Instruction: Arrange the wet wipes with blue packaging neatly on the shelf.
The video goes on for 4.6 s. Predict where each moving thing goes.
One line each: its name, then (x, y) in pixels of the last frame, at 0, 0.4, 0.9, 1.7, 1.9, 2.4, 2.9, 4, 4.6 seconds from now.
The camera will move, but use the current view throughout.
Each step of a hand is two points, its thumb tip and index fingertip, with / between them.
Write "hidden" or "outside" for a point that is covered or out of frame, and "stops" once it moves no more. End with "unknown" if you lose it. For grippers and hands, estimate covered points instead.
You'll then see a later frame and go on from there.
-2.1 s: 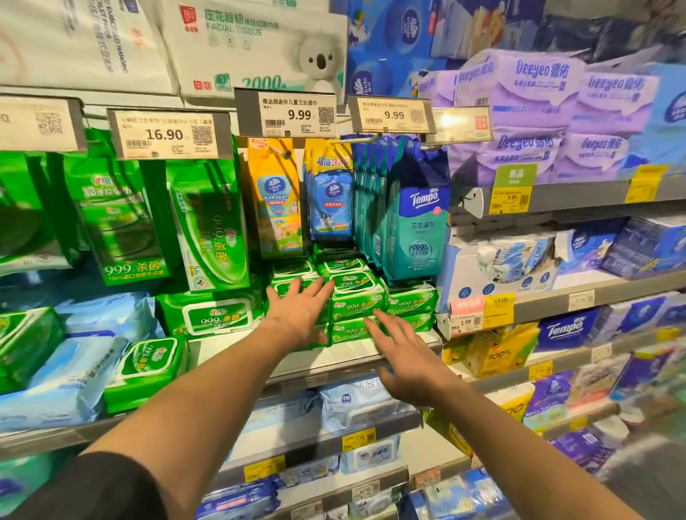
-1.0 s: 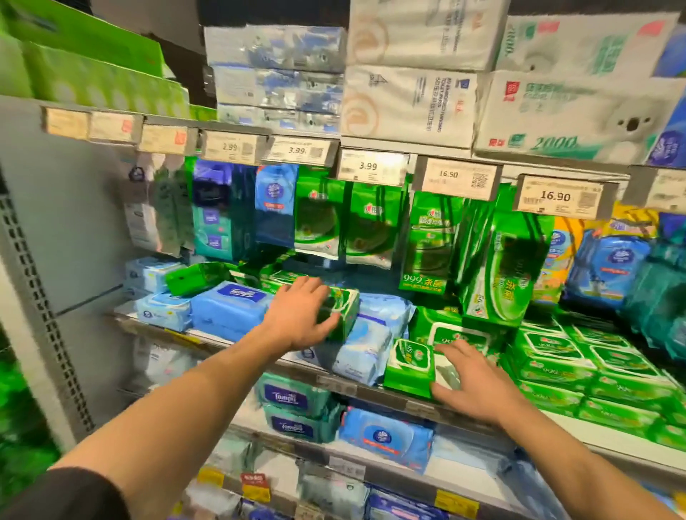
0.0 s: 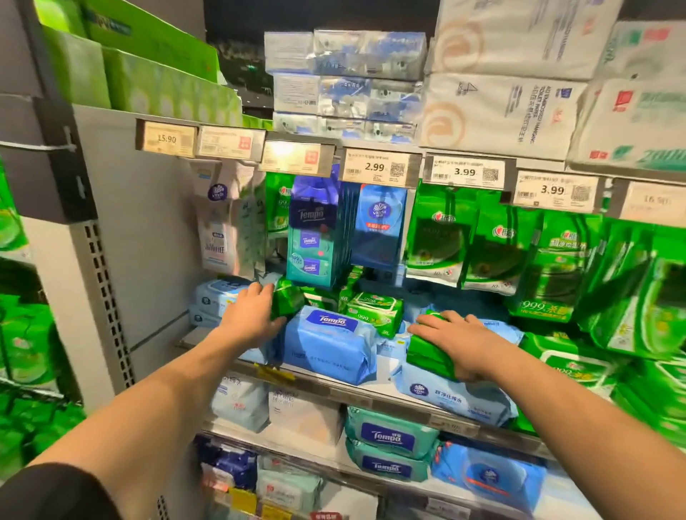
green 999 wet wipes pack: (433, 350) (433, 350) (432, 346) (462, 353) (549, 368) (632, 396) (628, 397) (675, 409) (675, 409)
green 999 wet wipes pack: (285, 298) (293, 294) (285, 293) (357, 328) (384, 336) (426, 332) (462, 350) (458, 355) (456, 355)
green 999 wet wipes pack: (525, 420) (525, 420) (525, 420) (525, 420) (525, 420) (525, 420) (525, 420) (526, 404) (531, 402)
left hand: (286, 319)/(271, 287) (310, 301)/(281, 290) (304, 298)/(272, 285) (355, 354)/(353, 300) (387, 364)/(387, 310) (438, 361)/(430, 307) (475, 378)/(472, 322) stops
right hand: (455, 365)/(410, 324) (419, 368)/(431, 311) (423, 368)/(432, 312) (453, 380)/(453, 314) (534, 399)/(526, 329) (614, 421)/(588, 350) (615, 416)/(585, 359) (507, 396)/(536, 369) (546, 418)/(543, 380)

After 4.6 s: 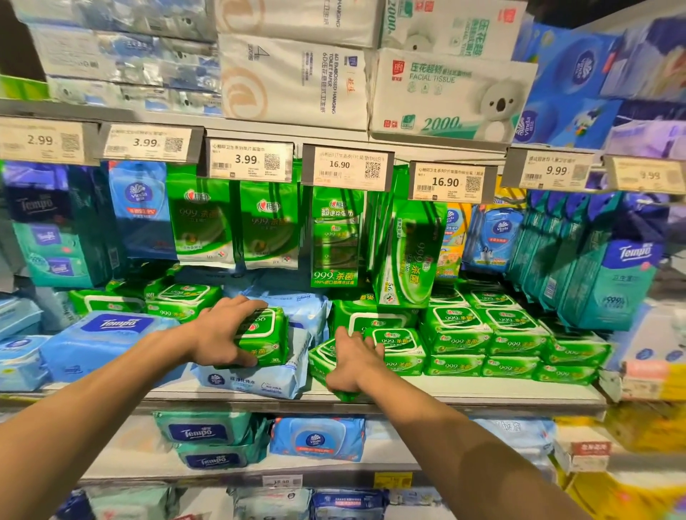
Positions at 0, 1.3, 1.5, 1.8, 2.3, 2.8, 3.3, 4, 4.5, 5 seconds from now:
green 999 wet wipes pack: (330, 367) (403, 327) (409, 331) stops
green 999 wet wipes pack: (183, 300) (183, 300) (183, 300) (183, 300) (173, 305) (187, 301) (186, 299) (146, 324) (128, 323) (339, 336)
left hand: (258, 363)/(266, 304) (214, 363)/(222, 297) (146, 364)/(154, 308) (52, 375)/(68, 314) (5, 386)/(32, 324) (5, 382)/(29, 320) outside/(26, 307) (41, 376)/(95, 312) (95, 381)/(135, 318) (196, 376)/(215, 302)
right hand: (335, 380)/(340, 343) (373, 385)/(382, 331) (333, 370)/(342, 315) (272, 335)/(267, 291) (185, 326)/(185, 289) (187, 318)/(193, 279) (182, 312)/(193, 275) (128, 349)/(157, 292) (122, 355)/(137, 283) (346, 366)/(334, 301)

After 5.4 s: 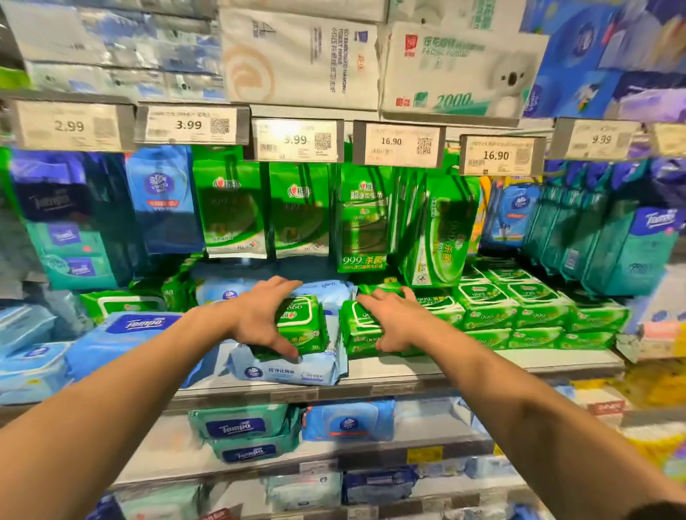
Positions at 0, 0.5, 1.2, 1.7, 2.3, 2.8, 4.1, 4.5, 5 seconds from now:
green 999 wet wipes pack: (295, 325) (294, 326) (293, 326) (293, 326) (302, 324) (342, 324) (369, 314) (369, 313) (384, 308)
green 999 wet wipes pack: (366, 325) (357, 340) (358, 337) (365, 332) (377, 344) stops
large pale blue Vinda wipes pack: (287, 365) (287, 365) (287, 365) (287, 365) (287, 365) (287, 365) (298, 345) stops
left hand: (302, 359)/(300, 280) (297, 353)/(305, 293) (293, 356)/(293, 286) (291, 352)/(294, 290) (300, 351)/(304, 296) (343, 350)/(343, 286) (258, 373)/(259, 307) (259, 372)/(265, 322) (259, 370)/(261, 313)
right hand: (378, 344)/(356, 293) (381, 350)/(354, 306) (376, 360)/(361, 305) (368, 351)/(358, 323) (432, 340)/(404, 301) (390, 341)/(389, 293) (389, 327)/(363, 297) (384, 325)/(359, 287) (306, 341)/(312, 298)

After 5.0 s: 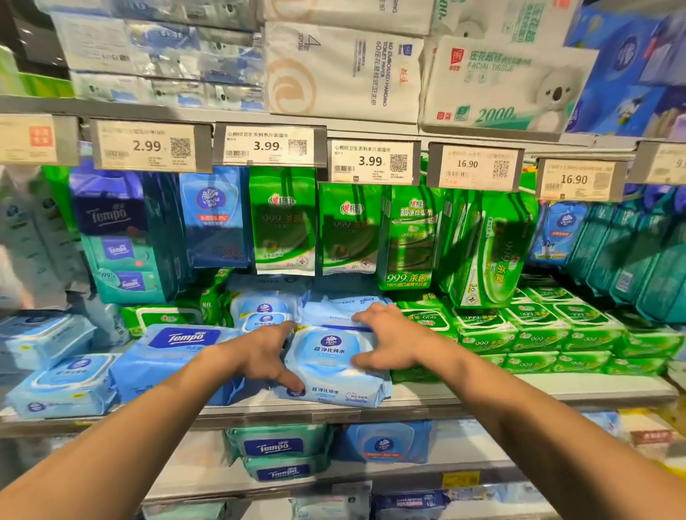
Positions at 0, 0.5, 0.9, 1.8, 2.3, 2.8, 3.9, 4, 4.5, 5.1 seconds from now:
large pale blue Vinda wipes pack: (333, 365) (328, 365) (328, 368) (303, 360) stops
blue Tempo wipes pack: (177, 359) (177, 359) (181, 369) (194, 365) (151, 368) stops
small light blue Vinda wipes pack: (66, 385) (66, 385) (66, 385) (85, 386) (45, 390) (58, 386) (94, 355) stops
small light blue Vinda wipes pack: (43, 339) (43, 339) (43, 339) (43, 339) (66, 335) (87, 330) (20, 376) (19, 379) (22, 378) (45, 325)
left hand: (304, 392)/(300, 329) (260, 365)/(257, 309) (181, 414)/(178, 330) (59, 417)/(68, 361) outside (61, 342)/(25, 340) outside outside outside outside
right hand: (353, 362)/(355, 316) (339, 391)/(348, 343) (328, 396)/(340, 334) (256, 360)/(254, 329) (129, 355)/(158, 341) (72, 391)/(100, 355) (88, 366)/(98, 338) (89, 366)/(99, 344) (87, 378)/(101, 330) (75, 381)/(88, 318)

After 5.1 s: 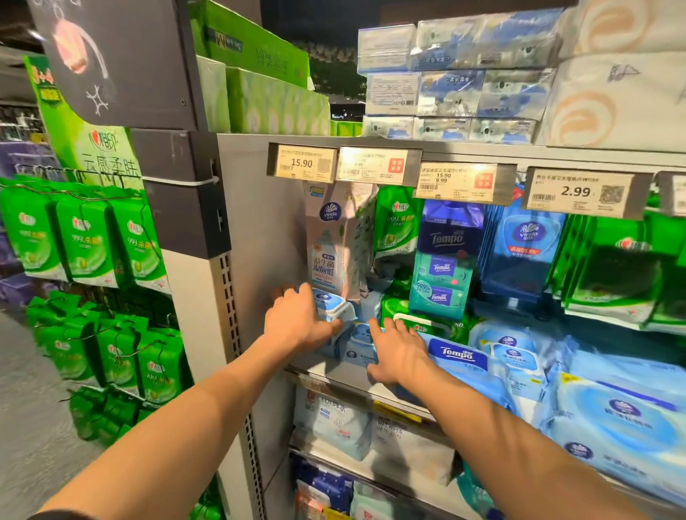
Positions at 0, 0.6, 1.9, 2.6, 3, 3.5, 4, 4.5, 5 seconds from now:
small light blue Vinda wipes pack: (517, 368) (517, 368) (506, 360) (501, 353) (512, 337) (427, 343) (364, 327) stops
left hand: (343, 322)/(308, 302) (347, 322)/(322, 321) (347, 317)/(313, 297) (340, 321)/(312, 302) (342, 322)/(311, 302) (340, 320)/(316, 305) (328, 326)/(316, 306) (328, 335)/(321, 312) (335, 346)/(331, 312)
right hand: (367, 364)/(374, 314) (450, 338)/(463, 328) (509, 387)/(507, 343) (510, 378)/(504, 324) (517, 359)/(527, 313) (420, 365)/(439, 318) (359, 348)/(371, 305) (358, 336)/(372, 303) (355, 338)/(370, 299)

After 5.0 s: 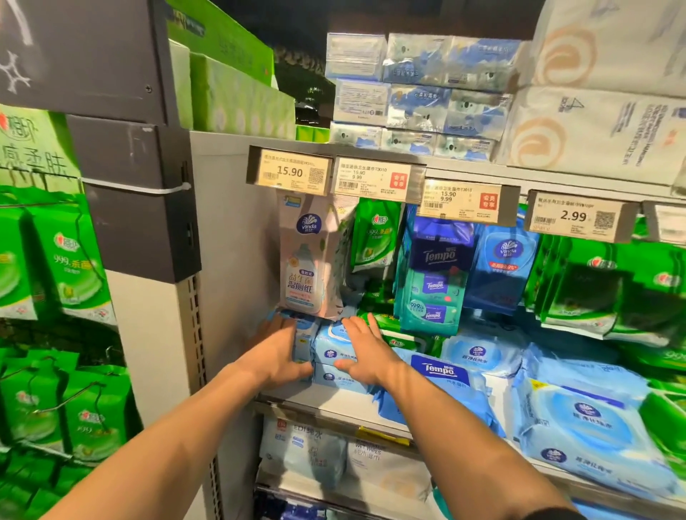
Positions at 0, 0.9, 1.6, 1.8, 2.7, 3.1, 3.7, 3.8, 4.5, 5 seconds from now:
large pale blue Vinda wipes pack: (587, 431) (622, 447) (619, 447) (618, 445) (556, 398) (513, 378) (493, 369) (488, 365) (498, 366) (495, 365)
blue Tempo wipes pack: (439, 388) (443, 400) (453, 402) (447, 400) (440, 404) (433, 411) stops
left hand: (317, 372)/(309, 333) (428, 390)/(409, 365) (481, 440)/(457, 360) (469, 437)/(458, 360) (446, 443)/(443, 364) (436, 448)/(433, 374) (434, 456)/(429, 371) (434, 455)/(429, 372) (437, 454)/(430, 372) (440, 451)/(431, 374)
right hand: (334, 359)/(347, 315) (522, 443)/(522, 381) (606, 476)/(587, 405) (607, 475)/(590, 412) (547, 435)/(539, 361) (506, 415)/(499, 353) (498, 419)/(491, 353) (488, 401)/(485, 342) (472, 382)/(477, 334) (471, 382)/(476, 338)

